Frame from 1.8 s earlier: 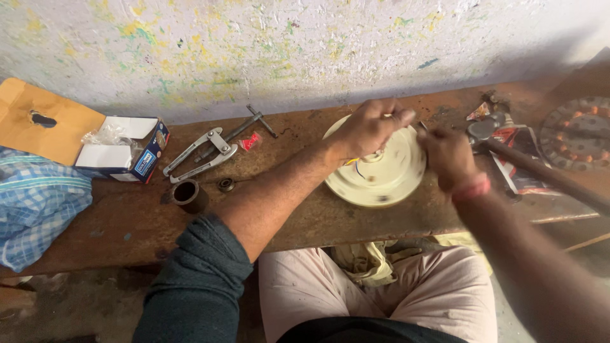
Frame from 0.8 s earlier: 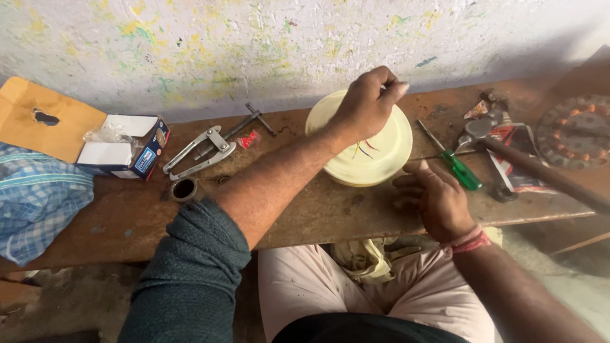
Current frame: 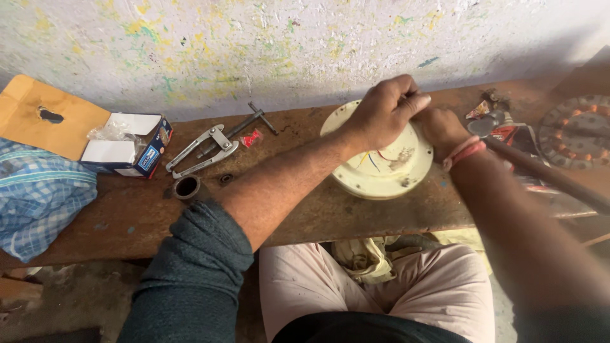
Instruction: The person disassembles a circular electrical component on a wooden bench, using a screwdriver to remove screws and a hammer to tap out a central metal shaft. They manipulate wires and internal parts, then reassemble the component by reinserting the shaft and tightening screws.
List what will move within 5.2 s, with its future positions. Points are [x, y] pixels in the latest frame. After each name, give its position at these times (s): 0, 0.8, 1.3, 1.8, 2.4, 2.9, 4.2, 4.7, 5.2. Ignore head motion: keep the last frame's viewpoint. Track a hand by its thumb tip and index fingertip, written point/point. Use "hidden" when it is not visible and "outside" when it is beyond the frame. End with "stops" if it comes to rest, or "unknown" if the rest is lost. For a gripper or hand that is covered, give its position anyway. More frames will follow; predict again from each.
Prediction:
cream round fan motor with shaft and wires: [376, 150] [368, 147] [370, 149] [369, 148] [368, 147] [369, 149] [360, 112] stops
left hand: [427, 98]/[415, 106] [403, 95]/[396, 102] [369, 120]/[382, 119] [375, 129]/[375, 124] [373, 125]/[383, 117] [369, 123]/[353, 122] [359, 119]/[333, 92] [359, 119]/[333, 86] [354, 113]/[335, 83]
right hand: [408, 131]/[406, 119] [400, 176]/[413, 162] [400, 175]/[415, 159] [399, 173]/[411, 157] [398, 175]/[411, 158] [400, 175]/[413, 159] [411, 125]/[401, 158] [390, 145]/[400, 140] [413, 128]/[400, 161]

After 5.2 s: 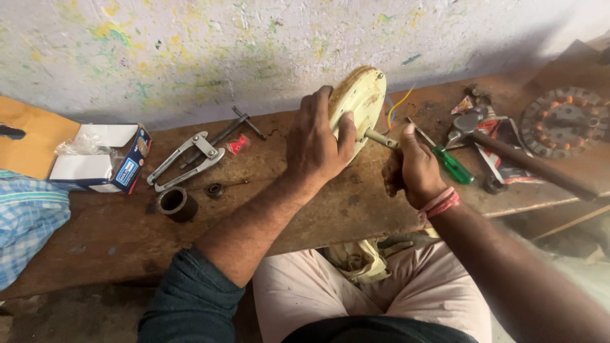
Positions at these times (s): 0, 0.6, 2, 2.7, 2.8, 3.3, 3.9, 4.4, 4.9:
cream round fan motor with shaft and wires: [356, 114] [355, 109] [353, 110] [353, 112] [352, 111] [341, 112] [348, 153] [357, 149] [354, 150]
green-handled screwdriver: [443, 154] [443, 154] [443, 154] [443, 154] [443, 154] [443, 154] [445, 118] [397, 65] [385, 66]
left hand: [347, 114]/[325, 84] [355, 128]/[330, 91] [347, 119]/[328, 83] [348, 118]/[328, 82] [348, 118]/[329, 82] [327, 105]/[317, 81] [313, 125]/[317, 130] [361, 118]/[368, 102] [363, 122]/[369, 107]
right hand: [406, 127]/[394, 161] [392, 136]/[400, 134] [396, 123]/[390, 151] [389, 139]/[396, 131] [389, 134]/[398, 136] [431, 143]/[446, 133] [451, 123]/[458, 117] [397, 55]/[398, 49] [389, 61]/[391, 46]

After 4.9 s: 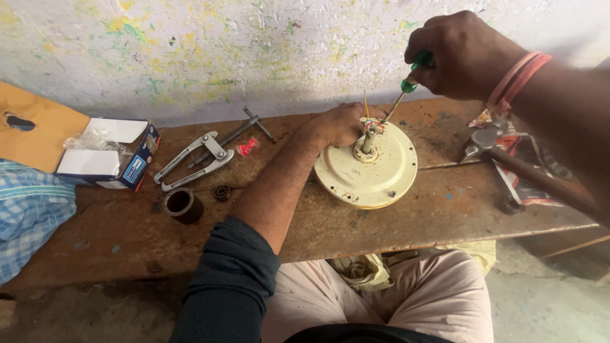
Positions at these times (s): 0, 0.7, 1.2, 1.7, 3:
green-handled screwdriver: [410, 84] [400, 81] [407, 73] [396, 73] [399, 72]
left hand: [379, 136]/[385, 121] [367, 129]/[382, 114] [352, 137]/[329, 118] stops
right hand: [411, 77]/[414, 62] [389, 59]/[392, 50] [419, 17]/[394, 24] outside/[410, 34] outside/[412, 32]

